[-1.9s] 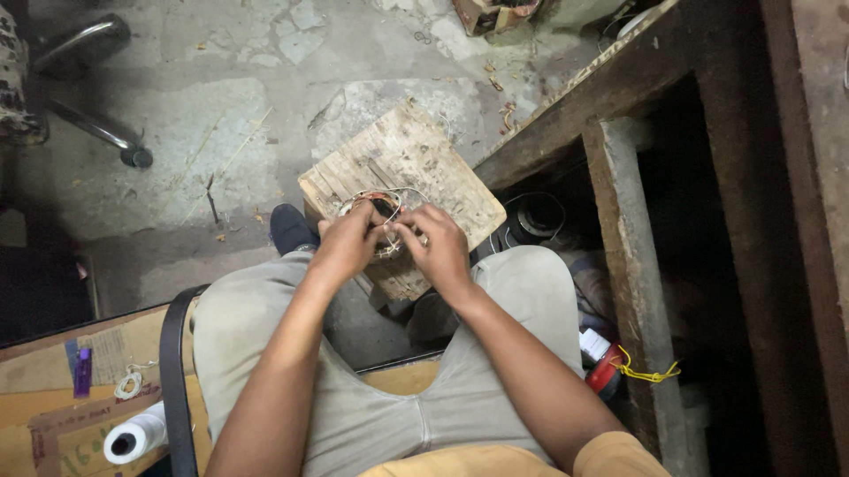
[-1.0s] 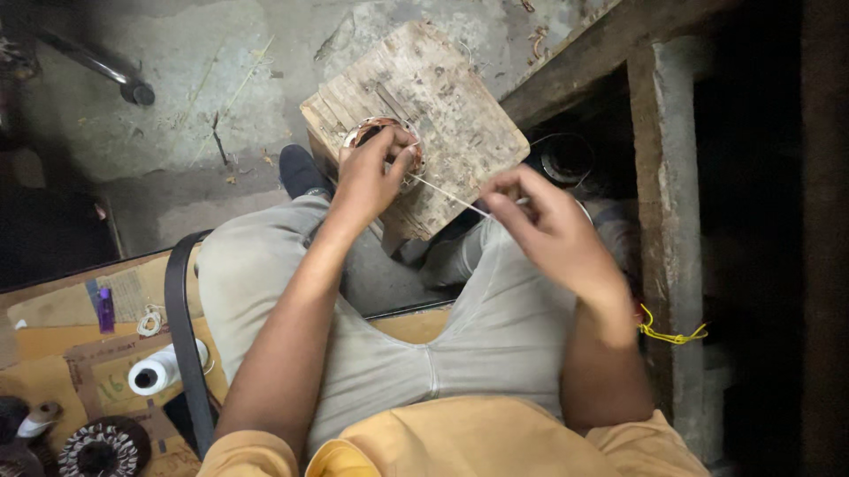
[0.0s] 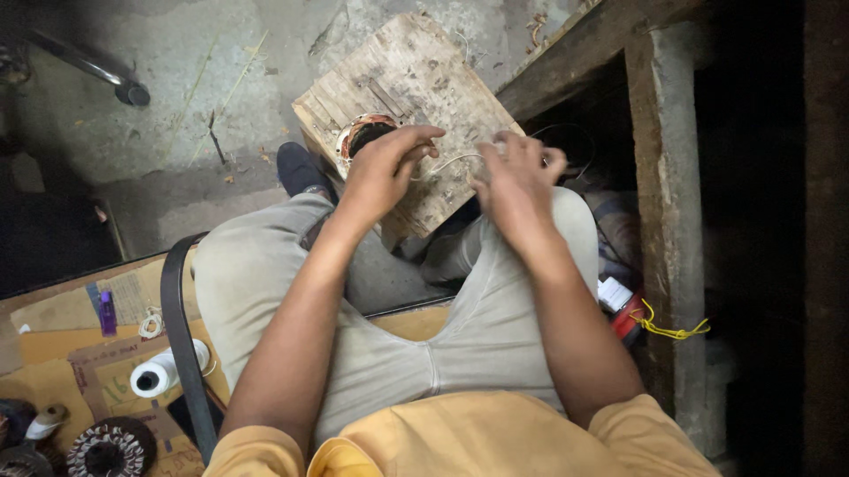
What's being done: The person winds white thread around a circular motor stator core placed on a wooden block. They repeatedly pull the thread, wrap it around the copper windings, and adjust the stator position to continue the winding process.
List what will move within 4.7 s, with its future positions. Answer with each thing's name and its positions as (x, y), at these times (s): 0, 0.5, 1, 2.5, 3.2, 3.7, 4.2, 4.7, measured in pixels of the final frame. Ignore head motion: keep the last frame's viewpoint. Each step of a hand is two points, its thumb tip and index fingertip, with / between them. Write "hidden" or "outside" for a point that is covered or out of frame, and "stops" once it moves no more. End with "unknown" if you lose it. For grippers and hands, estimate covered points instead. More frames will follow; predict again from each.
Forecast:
length of white thread: (452, 160) (428, 167) (428, 177) (427, 175) (409, 155) (424, 145) (453, 141) (453, 145)
left hand: (421, 154)/(437, 130) (417, 148)/(429, 123) (416, 150)/(426, 127) (407, 183)/(391, 152) (408, 181)/(395, 170) (398, 164)/(387, 163) (384, 141)/(368, 137) (381, 140)/(366, 136)
right hand: (473, 189)/(473, 151) (433, 185)/(439, 182) (481, 144)/(468, 169) (445, 170)/(462, 200) (408, 104)/(427, 132) (456, 96)/(449, 110) (499, 89)/(512, 68) (456, 218)/(474, 205)

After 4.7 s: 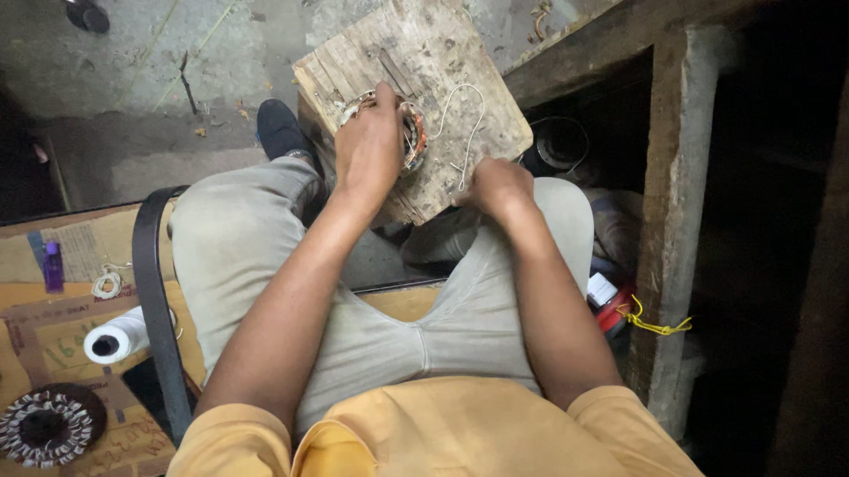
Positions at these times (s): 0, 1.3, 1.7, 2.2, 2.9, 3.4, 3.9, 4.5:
copper-wound motor stator: (383, 131) (396, 130) (396, 131) (397, 135) (398, 137) (398, 129) stops
length of white thread: (472, 125) (473, 86) (471, 87) (471, 93) (468, 94) (467, 87) (464, 85) (450, 145)
left hand: (402, 110)/(386, 103) (406, 104)/(392, 99) (407, 104)/(392, 98) (404, 109)/(389, 100) (406, 109)/(398, 114) (401, 110)/(397, 113) (410, 114)/(409, 117) (427, 108)/(430, 106)
right hand: (463, 200)/(480, 188) (496, 104)/(488, 114) (496, 108)/(488, 119) (487, 121)/(486, 133) (453, 144)/(455, 148) (430, 143)/(434, 131) (423, 141)/(427, 130) (521, 85)/(511, 83)

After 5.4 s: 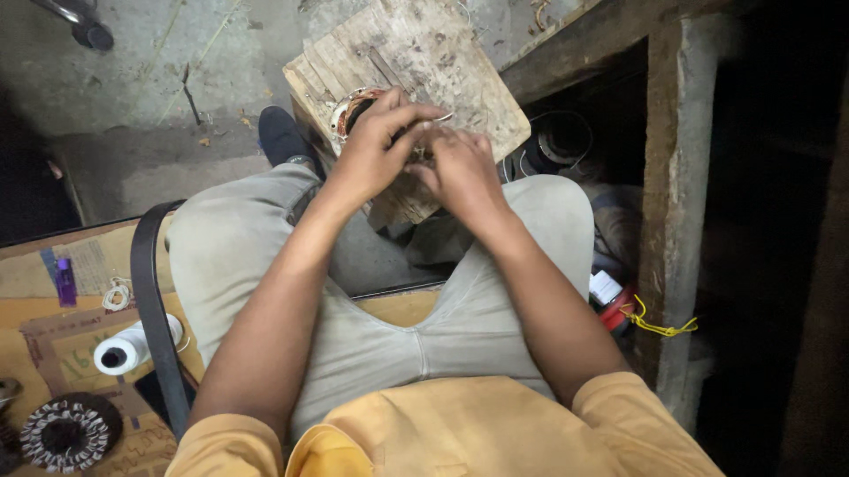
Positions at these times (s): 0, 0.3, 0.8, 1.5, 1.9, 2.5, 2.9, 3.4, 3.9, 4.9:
copper-wound motor stator: (373, 126) (370, 128) (366, 128) (369, 137) (374, 136) (368, 130) (368, 121) (366, 124) (361, 116) (359, 138)
length of white thread: (442, 121) (429, 136) (438, 154) (427, 155) (426, 160) (432, 145) (419, 143) (421, 133) (397, 105) (432, 94)
left hand: (421, 132)/(437, 110) (423, 133)/(437, 114) (425, 138)/(433, 123) (406, 152)/(408, 134) (400, 154)/(408, 136) (411, 163)/(398, 111) (403, 166)/(399, 116) (401, 166)/(400, 120) (389, 155)/(398, 126) (374, 139)/(381, 128)
right hand: (414, 167)/(423, 137) (427, 171)/(429, 157) (498, 119)/(498, 138) (444, 152)/(464, 170) (441, 152)/(468, 178) (464, 126)/(445, 140) (433, 128)/(439, 157) (430, 68)/(440, 111) (387, 35)/(405, 79) (458, 52)/(486, 74)

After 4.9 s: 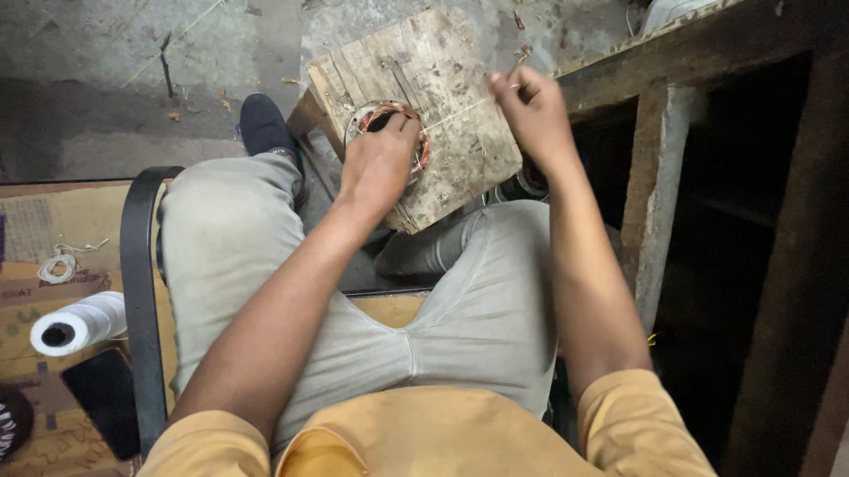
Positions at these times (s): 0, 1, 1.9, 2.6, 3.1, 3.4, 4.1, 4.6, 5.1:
length of white thread: (459, 111) (455, 103) (470, 133) (471, 138) (478, 140) (422, 129) (469, 176) (494, 174) (495, 179)
left hand: (402, 142)/(409, 134) (403, 130)/(401, 119) (412, 130)/(405, 121) (405, 138)/(405, 136) (412, 129)/(402, 135) (412, 131)/(402, 138) (446, 141)/(453, 131) (435, 148)/(453, 132) (434, 161)/(441, 154)
right hand: (490, 79)/(510, 102) (451, 159)/(460, 152) (440, 168)/(450, 164) (442, 161)/(448, 147) (440, 151)/(440, 137) (427, 148)/(430, 140) (530, 182)/(536, 175) (593, 191)/(614, 223) (568, 170)/(583, 182)

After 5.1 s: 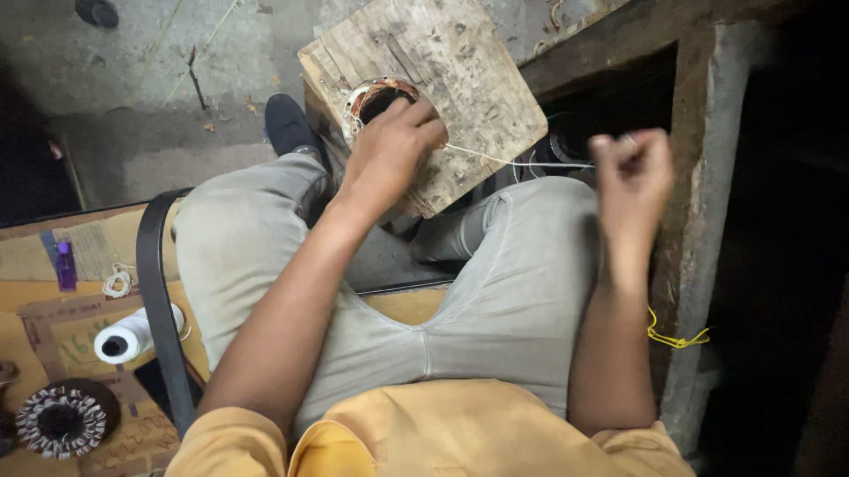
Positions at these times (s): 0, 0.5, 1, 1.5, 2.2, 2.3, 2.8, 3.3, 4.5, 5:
copper-wound motor stator: (386, 117) (383, 116) (392, 114) (396, 124) (386, 117) (388, 111) (385, 121) (371, 135) stops
length of white thread: (501, 160) (452, 136) (448, 133) (445, 148) (423, 111) (426, 104) (433, 104) (500, 120) (445, 170) (410, 160)
left hand: (426, 147)/(434, 139) (445, 132)/(449, 120) (437, 159)/(428, 118) (432, 163)/(419, 120) (429, 157)/(420, 115) (429, 157)/(420, 116) (430, 133)/(415, 135) (404, 152)/(393, 154) (400, 145)/(394, 137) (398, 145)/(396, 137)
right hand: (595, 140)/(614, 152) (461, 163)/(455, 154) (527, 88)/(519, 125) (504, 94)/(495, 127) outside/(447, 36) outside/(463, 38) outside/(486, 24) outside (455, 187)/(464, 189) (435, 191)/(441, 193)

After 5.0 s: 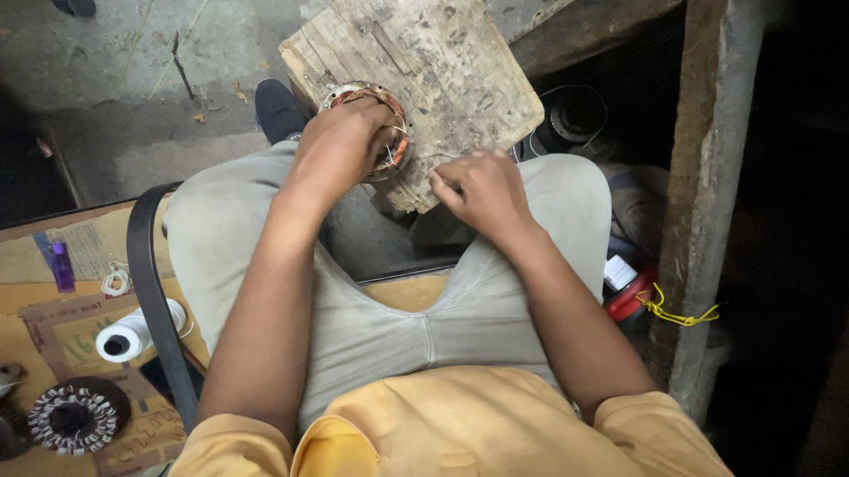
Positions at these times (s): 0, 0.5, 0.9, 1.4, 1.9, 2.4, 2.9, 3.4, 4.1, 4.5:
length of white thread: (405, 148) (407, 155) (397, 145) (391, 142) (392, 143) (392, 146) (393, 146) (397, 138) (400, 128) (402, 124)
left hand: (391, 134)/(389, 125) (386, 139)/(385, 134) (372, 144)/(379, 130) (384, 131)/(379, 136) (377, 136)/(364, 133) (377, 129)/(366, 134) (377, 123)/(366, 125) (387, 119)/(378, 131) (389, 111)/(387, 120) (396, 112)/(392, 117)
right hand: (433, 180)/(440, 182) (419, 180)/(430, 186) (417, 169)/(429, 158) (419, 173)/(429, 157) (416, 170)/(427, 157) (414, 168)/(420, 153) (414, 168)/(421, 155) (412, 166)/(419, 150) (408, 153)/(414, 149) (426, 146)/(423, 142)

